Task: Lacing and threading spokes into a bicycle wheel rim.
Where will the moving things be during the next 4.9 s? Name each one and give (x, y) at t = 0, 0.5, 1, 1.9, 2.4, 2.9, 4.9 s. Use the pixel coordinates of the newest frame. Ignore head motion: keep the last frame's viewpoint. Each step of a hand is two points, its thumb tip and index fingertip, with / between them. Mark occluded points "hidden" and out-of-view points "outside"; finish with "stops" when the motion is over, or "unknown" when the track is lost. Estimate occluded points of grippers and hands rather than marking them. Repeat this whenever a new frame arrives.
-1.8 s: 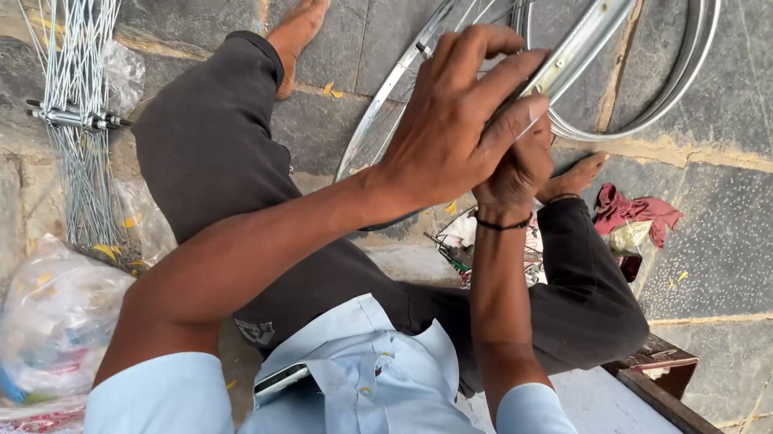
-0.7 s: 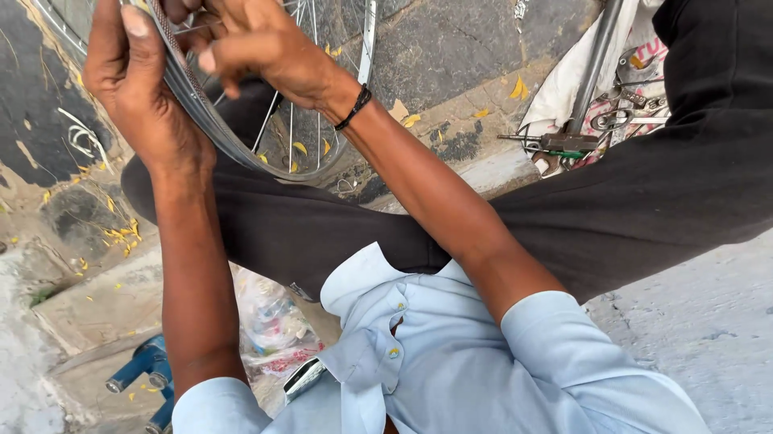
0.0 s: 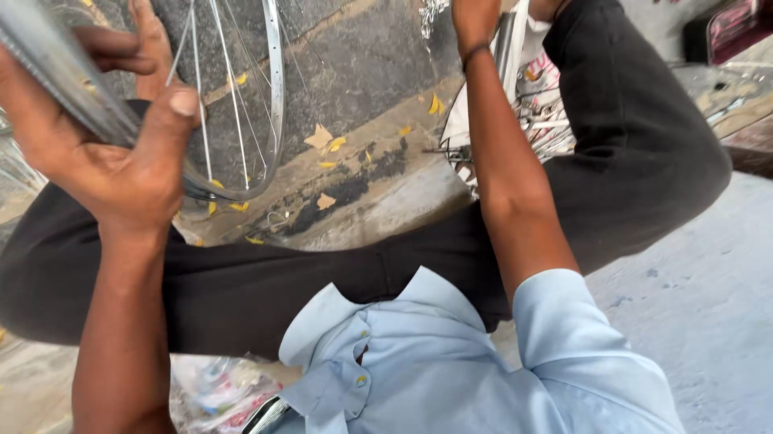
partly laced silver bicycle wheel: (175, 66) outside (211, 25) (208, 143) (176, 165) (120, 153) (110, 57)
left hand: (188, 111)/(53, 44) (255, 93)/outside (270, 79)/outside (289, 136)/(174, 83) (301, 142)/(220, 105) (74, 236)/(106, 189) (3, 68)/(28, 37)
right hand: (433, 2)/outside (446, 73)/(441, 50) outside (209, 146)/(224, 128) (204, 159)/(137, 146) unknown

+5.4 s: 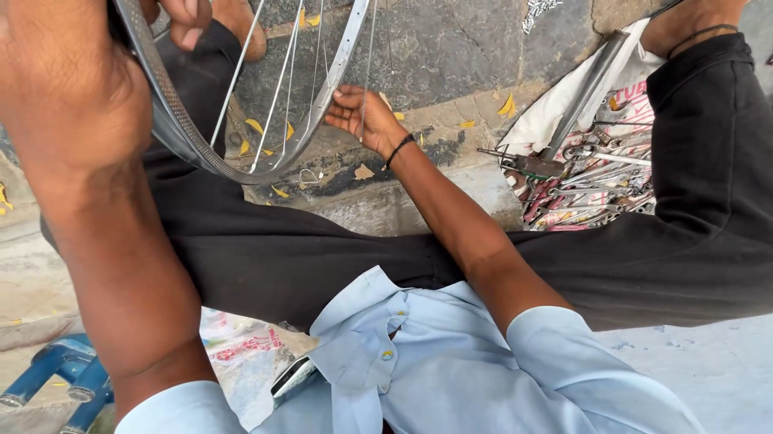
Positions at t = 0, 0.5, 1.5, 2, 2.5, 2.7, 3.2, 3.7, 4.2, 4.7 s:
partly laced silver bicycle wheel: hidden hidden (235, 3) (228, 3) outside outside (387, 104) (370, 62) (367, 67) (373, 76)
right hand: (336, 88)/(332, 90) (346, 93)/(346, 113) outside unknown

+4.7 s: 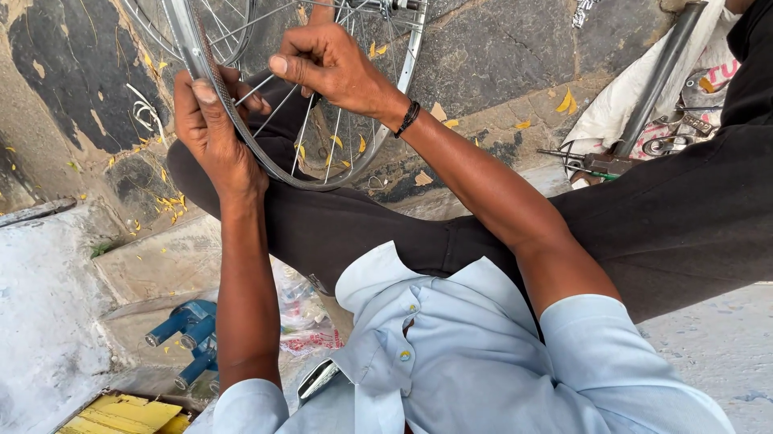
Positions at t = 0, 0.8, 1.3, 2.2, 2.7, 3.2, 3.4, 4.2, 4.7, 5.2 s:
partly laced silver bicycle wheel: (302, 66) (300, 71) (291, 75) outside (278, 43) (319, 52) (319, 55) (315, 53) (319, 52) (324, 45)
left hand: (199, 88)/(229, 82) (199, 91)/(232, 83) (186, 56)/(232, 58) (324, 88)/(283, 41) (179, 58)/(201, 31) (231, 32)/outside (224, 26)/outside (197, 41)/outside (204, 40)/(240, 4) (214, 42)/(248, 6)
right hand: (277, 67)/(298, 81) (279, 63)/(297, 77) (333, 7)/(336, 35) (253, 83)/(250, 67) (581, 20)/(600, 23) (295, 47)/(296, 23) (272, 56)/(275, 30) (253, 45)/(246, 19) (255, 44)/(248, 23) (264, 29)/(256, 3)

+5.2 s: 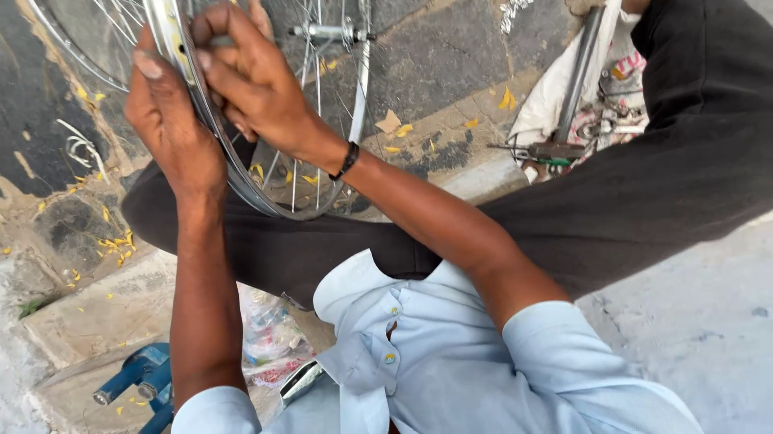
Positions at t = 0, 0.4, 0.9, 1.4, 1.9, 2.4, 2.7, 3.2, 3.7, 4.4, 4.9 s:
partly laced silver bicycle wheel: (272, 72) (216, 105) (185, 159) (174, 163) (191, 80) outside (138, 27) (150, 47) (195, 43) (221, 34) (232, 36)
left hand: (149, 80)/(182, 37) (238, 130)/(169, 85) (225, 114)/(145, 64) (209, 143)/(142, 99) (193, 58)/(138, 22) (189, 71)/outside (150, 41)/outside (152, 10)/(125, 10) (71, 32)/outside (157, 44)/outside (186, 40)/(187, 3)
right hand: (205, 61)/(191, 33) (191, 38)/(187, 2) (158, 105)/(147, 91) outside (532, 30)/(540, 30) outside outside outside outside outside outside

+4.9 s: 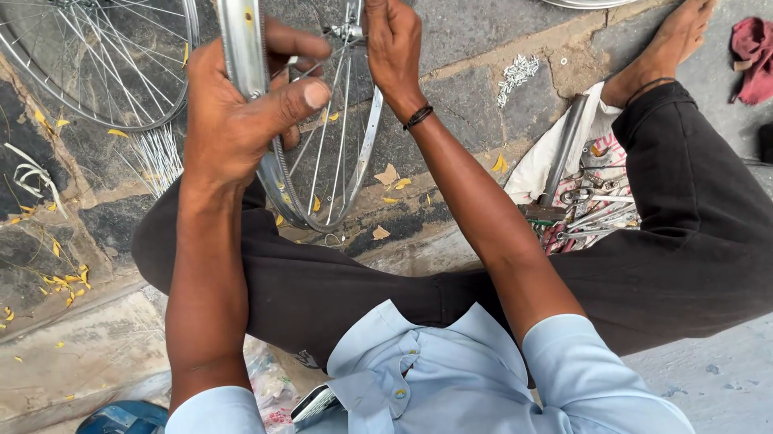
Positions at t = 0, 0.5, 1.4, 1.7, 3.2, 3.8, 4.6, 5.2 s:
partly laced silver bicycle wheel: (308, 78) (311, 78) (315, 79) (317, 78) (300, 106) (309, 106) (306, 118) (314, 110)
left hand: (327, 90)/(317, 55) (316, 68)/(309, 55) (339, 110)/(299, 28) (327, 89)/(291, 31) (302, 82)/(288, 62) (330, 93)/(301, 66) (329, 102)/(305, 76) (351, 131)/(305, 48)
right hand: outside/(376, 37) (366, 60)/(371, 19) (355, 63)/(362, 69) (355, 56)/(356, 54) (359, 56)/(370, 74) (337, 105)/(348, 104) (329, 102)/(323, 78) (357, 75)/(348, 59)

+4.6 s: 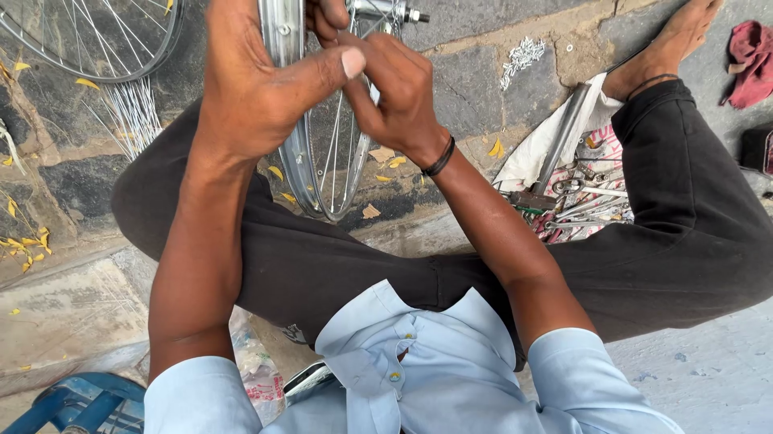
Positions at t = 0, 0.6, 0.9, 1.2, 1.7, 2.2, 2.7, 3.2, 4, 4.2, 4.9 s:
partly laced silver bicycle wheel: (320, 78) (327, 72) (319, 71) (323, 81) (319, 84) (318, 86) (338, 65) (334, 71) (319, 108) (310, 104) (319, 29)
left hand: (355, 59)/(331, 27) (374, 95)/outside (369, 81)/(335, 2) (354, 70)/(331, 29) (358, 67)/(336, 41) (366, 83)/(337, 17) (358, 53)/(323, 15) (352, 37)/(324, 34) (309, 74)/(297, 61) (312, 66)/(300, 56) (332, 99)/(295, 10)
right hand: (341, 66)/(338, 39) (369, 41)/(361, 23) (372, 53)/(372, 22) (332, 83)/(335, 71) (332, 83)/(334, 68) (429, 19)/(428, 7) outside/(489, 9) (446, 22)/(442, 37) (362, 152)/(355, 168) (360, 160)/(356, 175) unknown

